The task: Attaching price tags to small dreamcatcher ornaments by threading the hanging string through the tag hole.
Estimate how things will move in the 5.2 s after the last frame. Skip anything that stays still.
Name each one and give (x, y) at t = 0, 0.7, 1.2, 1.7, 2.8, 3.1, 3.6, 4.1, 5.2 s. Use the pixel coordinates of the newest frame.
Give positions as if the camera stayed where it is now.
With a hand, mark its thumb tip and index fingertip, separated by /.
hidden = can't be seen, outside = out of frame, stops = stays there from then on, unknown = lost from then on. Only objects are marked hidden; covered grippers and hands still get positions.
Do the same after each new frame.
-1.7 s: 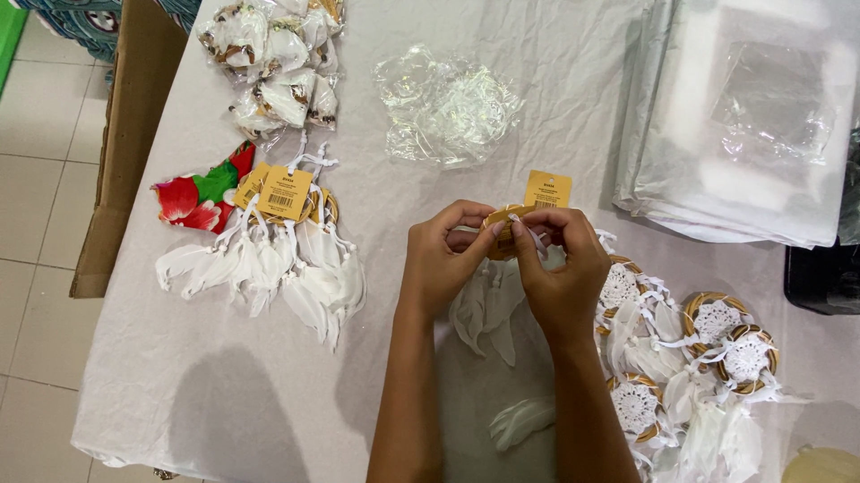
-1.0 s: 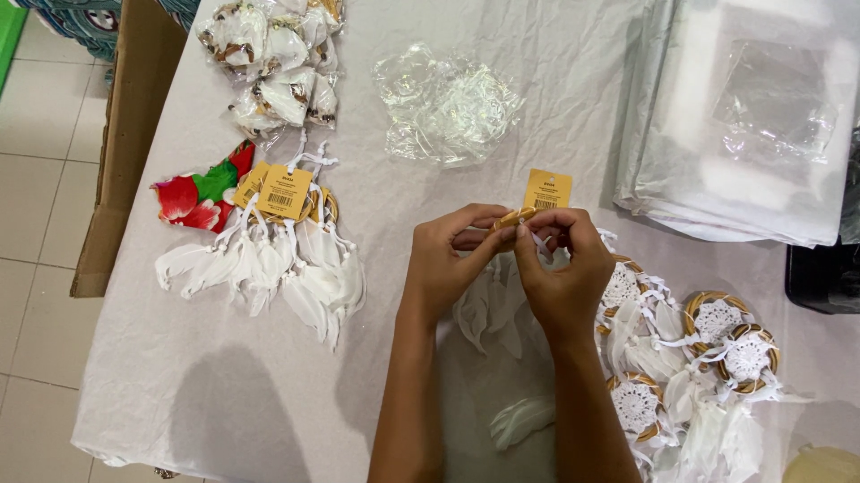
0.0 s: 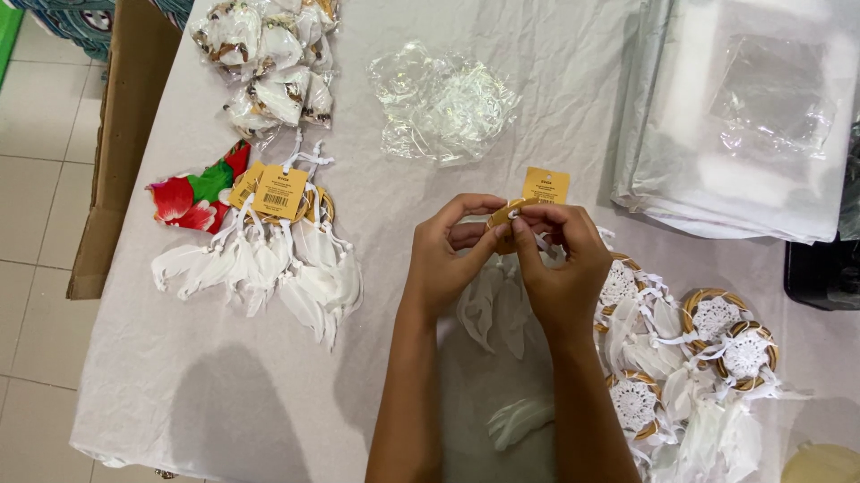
yellow barcode price tag: (508, 220) (504, 222) (510, 220) (524, 222) (510, 231) (511, 233) (505, 239) (511, 232) (511, 230)
left hand: (509, 227)/(505, 203) (509, 228)/(505, 206) (519, 238)/(515, 214) (522, 244)/(518, 223) (499, 228)/(492, 222) (501, 231)/(488, 226) (478, 225)/(468, 220) (501, 216)/(503, 202) (489, 206)/(483, 196)
right hand: (517, 216)/(527, 211) (519, 216)/(521, 214) (522, 216)/(527, 216) (527, 221)/(548, 228) (511, 223)/(526, 224) (515, 222)/(521, 214) (509, 226)/(514, 220) (514, 220)/(524, 214) (515, 230)/(531, 213)

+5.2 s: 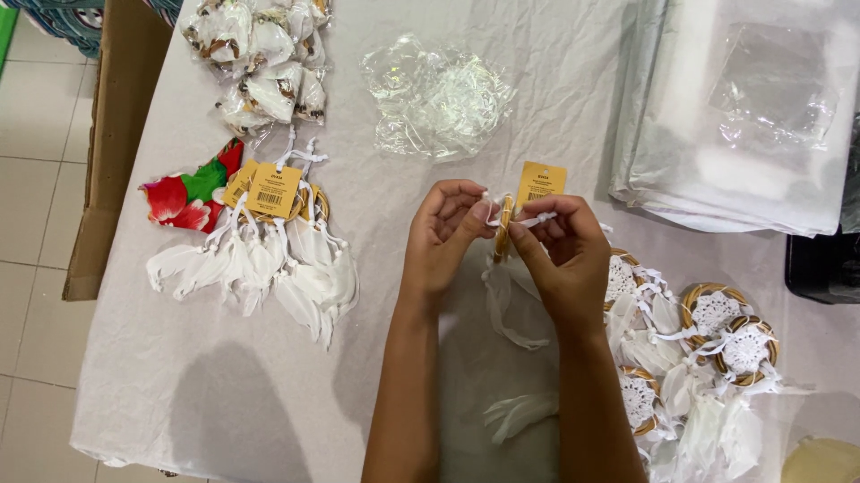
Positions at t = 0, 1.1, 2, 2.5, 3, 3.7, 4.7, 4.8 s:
white feathered dreamcatcher with rattan ring: (500, 262) (500, 257) (503, 261) (503, 265) (490, 265) (486, 265) (480, 287) (479, 287)
yellow barcode price tag: (507, 227) (511, 218) (507, 227) (506, 244) (494, 242) (493, 249) (495, 269) (503, 261)
left hand: (484, 203)/(478, 192) (490, 207)/(491, 197) (497, 217)/(497, 206) (495, 211)/(493, 209) (491, 205)/(489, 201) (498, 213)/(493, 210) (487, 207)/(485, 202) (485, 202)/(483, 199)
right hand: (511, 226)/(527, 209) (512, 222)/(540, 212) (512, 225)/(533, 203) (509, 224)/(527, 203) (506, 224)/(517, 214) (505, 221)/(511, 220) (497, 250)/(503, 225) (491, 253)/(500, 221)

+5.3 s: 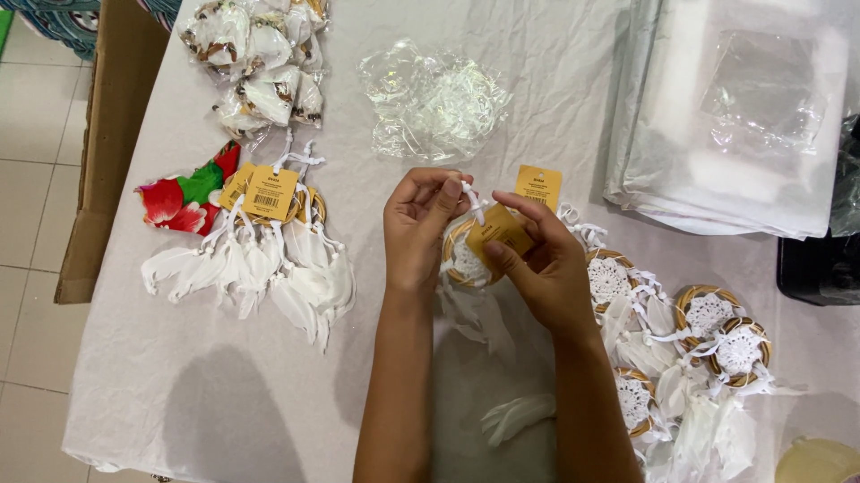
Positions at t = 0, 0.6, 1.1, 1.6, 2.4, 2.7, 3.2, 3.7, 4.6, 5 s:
white feathered dreamcatcher with rattan ring: (466, 268) (478, 269) (484, 274) (491, 305) (506, 298) (506, 305) (505, 305) (517, 295) (519, 290) (517, 299)
yellow barcode price tag: (500, 237) (490, 236) (492, 250) (497, 274) (516, 266) (518, 274) (518, 272) (527, 256) (521, 251) (530, 263)
left hand: (454, 178)/(453, 177) (446, 177)/(449, 178) (511, 216)/(498, 207) (499, 200)/(492, 197) (520, 280)/(526, 258) (516, 291)/(527, 258) (519, 287)/(527, 239) (515, 260)/(500, 238) (505, 245)/(495, 242) (516, 271)/(506, 259)
right hand: (489, 245)/(498, 193) (502, 229)/(512, 188) (511, 226)/(501, 219) (499, 234)/(491, 238) (538, 220)/(530, 220) (543, 219)/(536, 219) (544, 217)/(536, 217) (560, 209)/(558, 221) (561, 208)/(560, 223) (557, 209)/(554, 215)

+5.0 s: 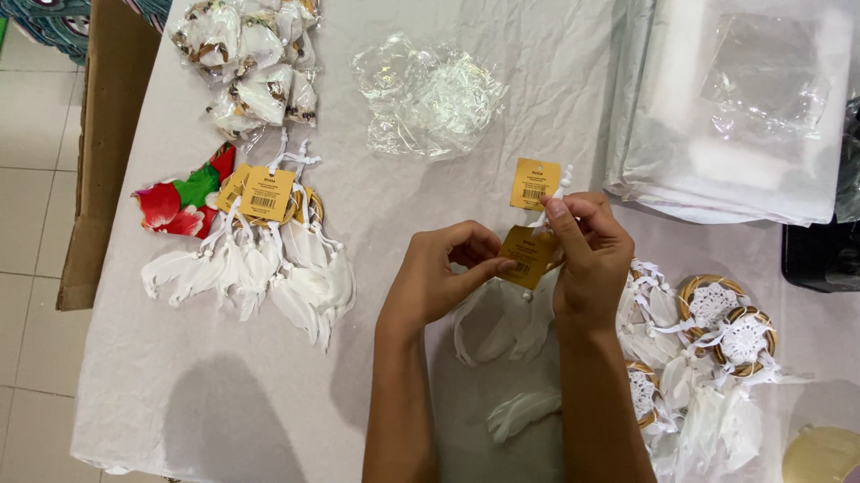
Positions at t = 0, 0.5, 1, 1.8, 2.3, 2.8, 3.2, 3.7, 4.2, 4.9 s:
white feathered dreamcatcher with rattan ring: (513, 293) (518, 297) (510, 272) (514, 297) (504, 298) (504, 310) (500, 312) (499, 309) (500, 321) (434, 252)
yellow barcode price tag: (525, 256) (531, 265) (524, 245) (520, 267) (528, 274) (523, 284) (517, 287) (517, 282) (517, 292) (421, 216)
left hand: (512, 265)/(502, 253) (514, 278)/(505, 265) (527, 229)/(526, 209) (529, 243)/(535, 230) (536, 245)/(535, 232) (532, 274)/(530, 251) (526, 278)/(524, 254) (526, 267)/(530, 252) (528, 269)/(530, 263) (413, 186)/(412, 174)
right hand: (551, 200)/(549, 207) (559, 203)/(557, 203) (538, 210)/(533, 215) (557, 207)/(551, 212) (552, 208)/(546, 215) (557, 208)/(550, 215) (553, 209)/(544, 212) (547, 212)/(538, 217) (561, 206)/(555, 214) (463, 261)/(452, 252)

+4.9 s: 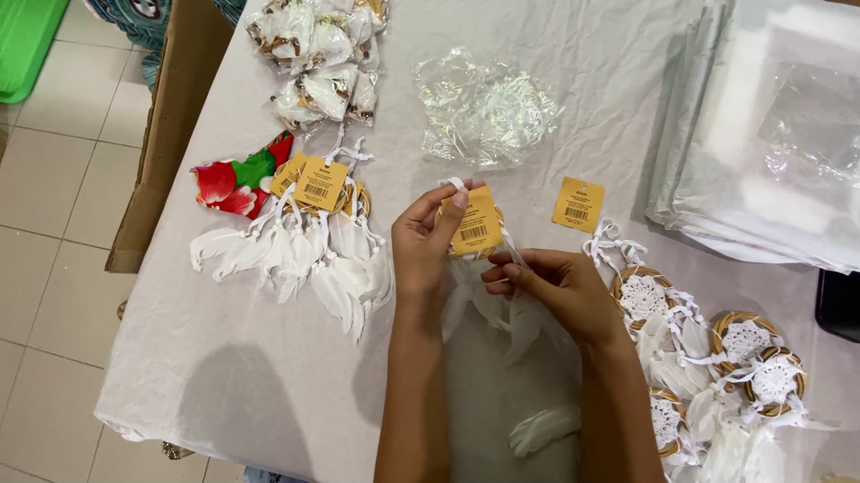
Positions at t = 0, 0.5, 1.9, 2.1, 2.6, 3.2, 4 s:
white feathered dreamcatcher with rattan ring: (478, 258) (504, 268) (518, 269) (527, 257) (499, 237) (482, 213) (376, 214)
yellow barcode price tag: (472, 221) (503, 232) (518, 232) (530, 219) (498, 193) (472, 167) (382, 186)
left hand: (469, 192)/(466, 180) (495, 194)/(502, 186) (489, 199)/(520, 201) (535, 229)/(535, 228) (477, 193)/(494, 200) (463, 183)/(480, 156) (394, 186)/(374, 185)
right hand: (505, 269)/(494, 260) (530, 240)/(531, 226) (525, 248)/(533, 236) (533, 242)/(546, 228) (490, 288)/(501, 298) (529, 393)/(523, 402) (544, 349)/(536, 354)

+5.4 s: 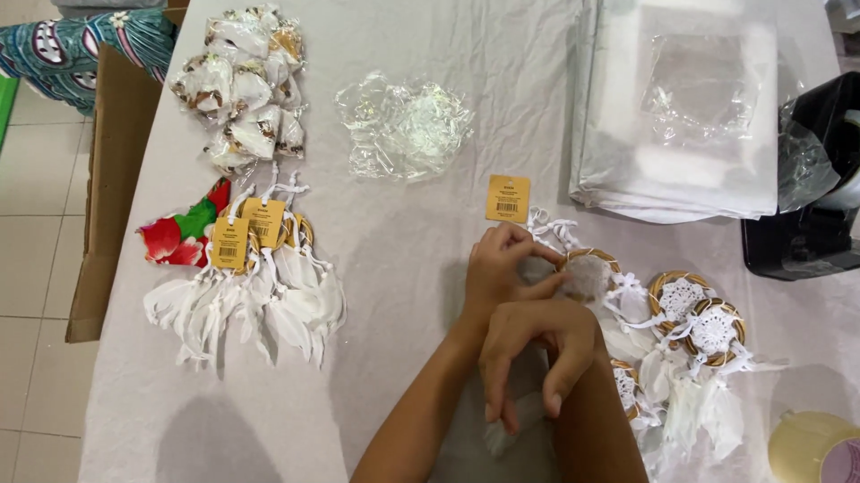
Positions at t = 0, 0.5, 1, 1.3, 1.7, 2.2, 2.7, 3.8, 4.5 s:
white feathered dreamcatcher with rattan ring: (585, 282) (450, 245) (411, 239) (406, 230) (454, 254) (476, 244) (470, 240) (348, 231) (422, 244)
white feathered dreamcatcher with rattan ring: (607, 272) (518, 246) (506, 250) (527, 255) (563, 263) stops
left hand: (570, 276)/(556, 259) (424, 214)/(418, 203) (392, 210)/(380, 206) (393, 212)/(381, 199) (449, 243)/(443, 216) (438, 256)/(447, 243) (416, 248)/(417, 208) (303, 212)/(331, 212) (402, 213)/(412, 232)
right hand: (555, 413)/(491, 416) (563, 242)/(536, 265) (497, 236)/(494, 230) (522, 249)/(518, 244) (461, 243)/(471, 239) (494, 225)/(502, 228) (492, 227)/(498, 229) (435, 278)/(437, 300) (473, 238)/(471, 213)

